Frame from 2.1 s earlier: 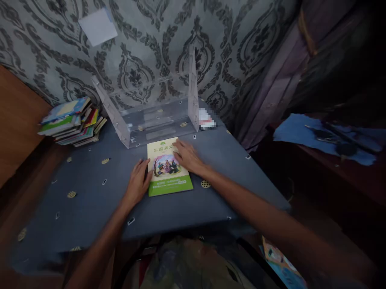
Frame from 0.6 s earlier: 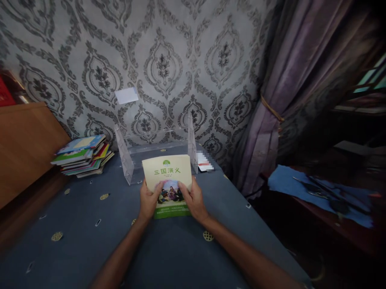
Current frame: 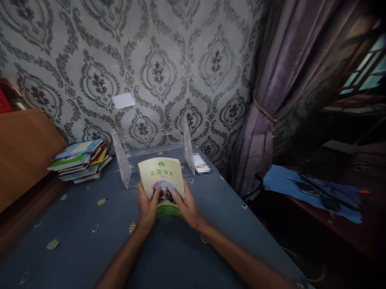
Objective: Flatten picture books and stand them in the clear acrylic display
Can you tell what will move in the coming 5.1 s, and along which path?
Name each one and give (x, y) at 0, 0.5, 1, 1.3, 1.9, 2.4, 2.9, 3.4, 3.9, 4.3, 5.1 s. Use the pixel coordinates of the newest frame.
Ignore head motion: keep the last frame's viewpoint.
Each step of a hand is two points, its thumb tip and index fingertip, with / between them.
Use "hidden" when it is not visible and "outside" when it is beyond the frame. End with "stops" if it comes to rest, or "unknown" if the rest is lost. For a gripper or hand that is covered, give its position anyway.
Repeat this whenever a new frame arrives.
left hand: (159, 186)/(147, 179) (187, 210)/(153, 178) (176, 199)/(148, 174) (176, 198)/(147, 171) (160, 190)/(146, 170) (155, 187)/(146, 171) (153, 187)/(148, 172) (152, 184)/(151, 181) (155, 188)/(152, 183) (154, 194)/(154, 183) (149, 184)/(148, 177)
right hand: (173, 189)/(172, 172) (186, 183)/(173, 170) (176, 188)/(170, 168) (173, 188)/(169, 169) (183, 179)/(169, 168) (182, 182)/(171, 170) (176, 185)/(177, 169) (180, 189)/(172, 174) (180, 181)/(172, 176) (183, 178)/(173, 179) (179, 180)/(170, 180)

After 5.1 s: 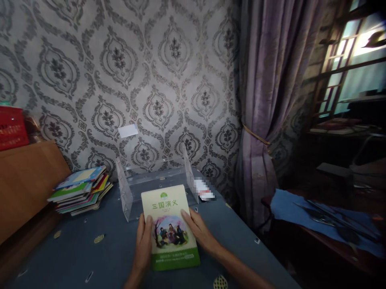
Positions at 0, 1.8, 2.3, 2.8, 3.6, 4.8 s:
green and cream picture book: (169, 227) (167, 133) (169, 138) stops
left hand: (150, 215)/(149, 207) (153, 136)/(154, 127) (156, 139)/(157, 132) unknown
right hand: (181, 210)/(172, 210) (176, 133)/(173, 129) (178, 137)/(175, 134) (181, 139)/(182, 141) (183, 139)/(182, 142) (186, 155)/(183, 155)

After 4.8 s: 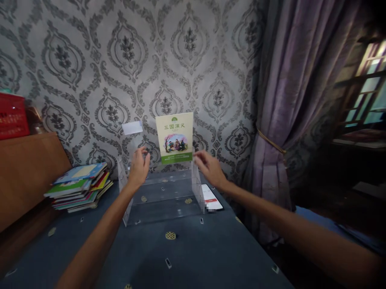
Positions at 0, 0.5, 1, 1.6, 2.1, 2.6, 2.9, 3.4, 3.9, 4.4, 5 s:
blue picture book with waves: (80, 173) (80, 173) (78, 174) (77, 175) (71, 185) (68, 191) (67, 213) (78, 266) (85, 275) outside outside
left hand: (147, 154)/(146, 149) (111, 188)/(114, 183) (91, 180)/(88, 174) (85, 184)/(89, 179) (78, 204)/(79, 190) (68, 209)/(74, 194) (65, 239)/(73, 218) (71, 249)/(71, 240) (82, 243)/(83, 234) (97, 252)/(100, 239) (133, 255)/(134, 239)
right hand: (195, 159)/(191, 160) (156, 250)/(150, 245) (154, 244)/(151, 246) (154, 242)/(152, 246) (153, 243)/(151, 246) (154, 243)/(151, 246) (152, 245)/(150, 247) (153, 247)/(149, 248) (154, 247)/(149, 248) (155, 248)/(149, 249) (169, 241)/(163, 238)

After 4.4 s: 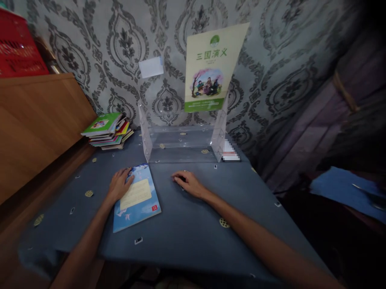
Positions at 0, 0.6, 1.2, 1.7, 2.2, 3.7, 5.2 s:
blue picture book with waves: (136, 196) (162, 205) (193, 203) (196, 202) (196, 202) (186, 216) (186, 232)
left hand: (131, 175)/(131, 169) (157, 180)/(157, 172) (184, 178)/(183, 169) (187, 179)/(189, 172) (186, 179)/(189, 172) (185, 182)/(188, 176) (185, 207)/(197, 204)
right hand: (175, 178)/(170, 178) (187, 176)/(182, 173) (198, 172)/(192, 169) (196, 176)/(189, 174) (196, 176)/(189, 174) (209, 197)/(203, 190) (221, 273)/(210, 249)

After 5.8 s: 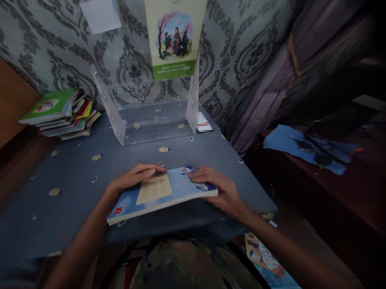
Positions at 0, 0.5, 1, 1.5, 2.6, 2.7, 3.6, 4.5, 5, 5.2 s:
blue picture book with waves: (162, 193) (154, 158) (157, 154) (161, 170) (166, 171) (168, 173) (170, 180) stops
left hand: (157, 170)/(167, 172) (116, 149)/(134, 152) (131, 151)/(136, 152) (136, 142)/(138, 150) (153, 136)/(149, 147) (158, 137)/(153, 147) (141, 149)/(147, 149) (146, 157)/(154, 155) (160, 153)/(168, 151) (168, 151)/(175, 148)
right hand: (194, 195)/(189, 183) (182, 140)/(181, 147) (184, 138)/(180, 143) (184, 157)/(182, 160) (175, 160)/(170, 155) (172, 155)/(169, 151) (175, 143)/(172, 142) (182, 145)/(176, 140) stops

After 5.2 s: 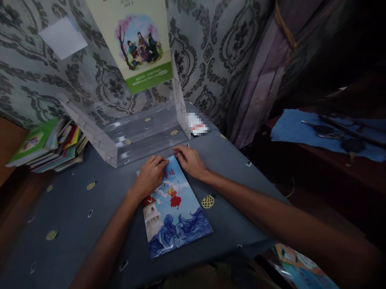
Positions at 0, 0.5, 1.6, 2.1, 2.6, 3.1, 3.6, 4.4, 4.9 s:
left hand: (162, 167)/(170, 162) (163, 167)/(174, 159) (167, 168)/(177, 161) (166, 169)/(177, 163) (167, 169)/(179, 163) (167, 169)/(178, 164) (169, 169)/(178, 165) (168, 171)/(179, 169) (169, 179)/(181, 173)
right hand: (178, 154)/(171, 151) (177, 157)/(168, 152) (178, 156)/(168, 152) (178, 154)/(169, 151) (178, 155)/(169, 153) (178, 156)/(169, 154) (180, 160)/(170, 160) (184, 165)/(174, 165) (187, 171)/(174, 169)

